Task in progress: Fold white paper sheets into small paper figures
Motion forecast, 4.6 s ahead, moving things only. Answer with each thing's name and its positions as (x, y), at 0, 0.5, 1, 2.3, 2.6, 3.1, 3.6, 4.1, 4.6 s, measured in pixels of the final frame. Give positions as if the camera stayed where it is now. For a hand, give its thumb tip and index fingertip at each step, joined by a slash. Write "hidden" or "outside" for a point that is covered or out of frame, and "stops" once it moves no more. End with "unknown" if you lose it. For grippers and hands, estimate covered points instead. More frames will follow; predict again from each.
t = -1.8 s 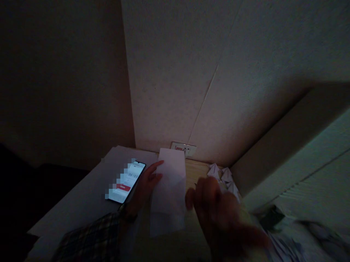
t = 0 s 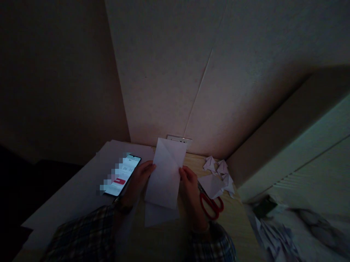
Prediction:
white creased paper sheet: (166, 172) (167, 172) (165, 173) (166, 176) (166, 173) (165, 175) (161, 174) (168, 182) (171, 179)
left hand: (159, 165)/(158, 167) (159, 165)/(157, 168) (156, 163)/(154, 166) (164, 169)/(162, 166) (164, 168)/(162, 167) (164, 167)/(163, 170) (161, 165)/(162, 170) (169, 174)/(165, 183) (168, 173)/(168, 175)
right hand: (179, 169)/(176, 172) (181, 169)/(178, 172) (180, 170)/(183, 159) unknown

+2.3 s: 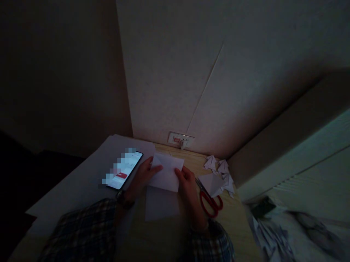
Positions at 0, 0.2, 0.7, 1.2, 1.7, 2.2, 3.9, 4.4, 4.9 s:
white creased paper sheet: (166, 172) (166, 170) (165, 172) (162, 171) (168, 179) (172, 176) (172, 180) (169, 172) (170, 172)
left hand: (165, 166)/(163, 163) (165, 165)/(163, 164) (165, 164)/(164, 166) (162, 162)/(162, 167) (170, 171)/(166, 179) (168, 170)/(168, 172) unknown

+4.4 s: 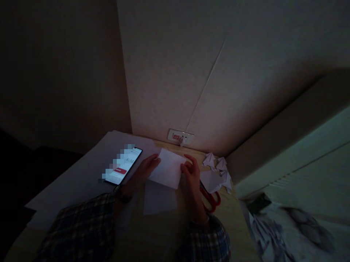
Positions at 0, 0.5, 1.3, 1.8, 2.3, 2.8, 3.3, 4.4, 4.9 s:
white creased paper sheet: (168, 168) (169, 168) (167, 170) (167, 171) (168, 180) (164, 173) (163, 169) (170, 167) (173, 158)
left hand: (164, 158)/(165, 160) (165, 159)/(164, 155) (158, 158)/(161, 156) (160, 162)/(160, 159) (160, 172)/(162, 173) (162, 166)/(162, 161) (160, 158)/(157, 156) (160, 160)/(161, 160) (159, 160)/(161, 152)
right hand: (182, 165)/(185, 157) (183, 164)/(187, 161) (180, 166)/(176, 165) (180, 166)/(176, 166) (177, 169)/(172, 172) (178, 168)/(176, 157) (176, 166)/(176, 169) (185, 166)/(181, 163) (182, 163)/(179, 168)

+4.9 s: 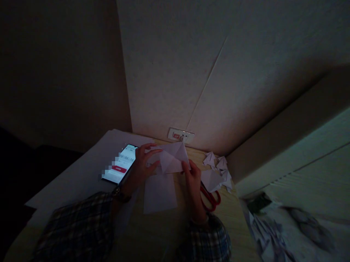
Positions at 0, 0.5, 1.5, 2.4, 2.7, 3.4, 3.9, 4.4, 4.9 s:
white creased paper sheet: (173, 158) (164, 158) (161, 160) (163, 165) (164, 170) (168, 176) (168, 176) (170, 170) (172, 171)
left hand: (159, 160)/(161, 151) (169, 163)/(169, 157) (156, 157)/(157, 152) (158, 160)/(160, 156) (161, 164)/(164, 161) (168, 167)/(169, 170) (164, 168)/(166, 164) (167, 169)/(164, 172) (161, 161)/(163, 161)
right hand: (182, 163)/(179, 168) (164, 177)/(162, 157) (176, 171)/(177, 155) (176, 172)/(173, 159) (177, 172)/(174, 164) (179, 166)/(180, 162) (182, 165)/(181, 169) (186, 162)/(186, 169) (189, 162)/(188, 166)

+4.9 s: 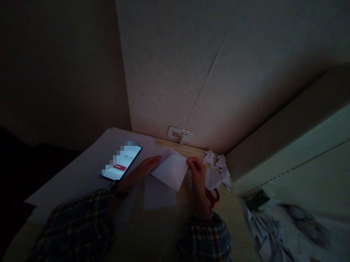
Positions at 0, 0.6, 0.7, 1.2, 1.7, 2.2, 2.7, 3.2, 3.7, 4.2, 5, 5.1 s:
white creased paper sheet: (171, 169) (168, 168) (166, 171) (165, 165) (161, 165) (160, 162) (161, 160) (168, 162) (165, 166) (165, 167) (164, 168) (164, 172)
left hand: (160, 159)/(162, 159) (158, 155)/(159, 158) (158, 155)/(159, 159) (155, 153)/(156, 156) (154, 150)/(156, 153) (155, 151)/(153, 155) (155, 152)/(153, 154) (159, 155)/(160, 148) (159, 155)/(158, 152) (159, 156)/(159, 152) (154, 161)/(159, 158) (154, 161)/(159, 158)
right hand: (188, 160)/(187, 164) (187, 162)/(181, 158) (190, 161)/(180, 162) (182, 165)/(176, 162) (173, 169)/(167, 163) (168, 174)/(168, 160) (167, 172)/(167, 162) (181, 161)/(179, 165) (178, 162)/(179, 158) (177, 163)/(178, 159) (177, 166)/(165, 169) (180, 164)/(167, 166)

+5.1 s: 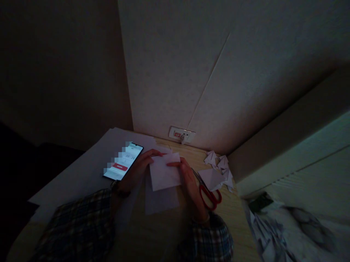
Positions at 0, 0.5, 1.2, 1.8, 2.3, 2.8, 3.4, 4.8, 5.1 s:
white creased paper sheet: (165, 172) (171, 166) (166, 157) (170, 161) (173, 159) (174, 144) (169, 152) (160, 157) (161, 151)
left hand: (155, 161)/(161, 157) (161, 156)/(165, 152) (154, 150)/(152, 153) (162, 155)/(158, 155) (159, 154)/(156, 150) (169, 162)/(170, 154) (155, 149)/(159, 148) (158, 151)/(156, 153) (160, 151)/(157, 153)
right hand: (181, 164)/(168, 166) (187, 164)/(179, 159) (190, 164)/(182, 154) (178, 163)/(175, 161) (183, 160)/(182, 164) (176, 164)/(171, 156) (179, 163)/(187, 150) (172, 171)/(168, 170) (175, 167)/(172, 171)

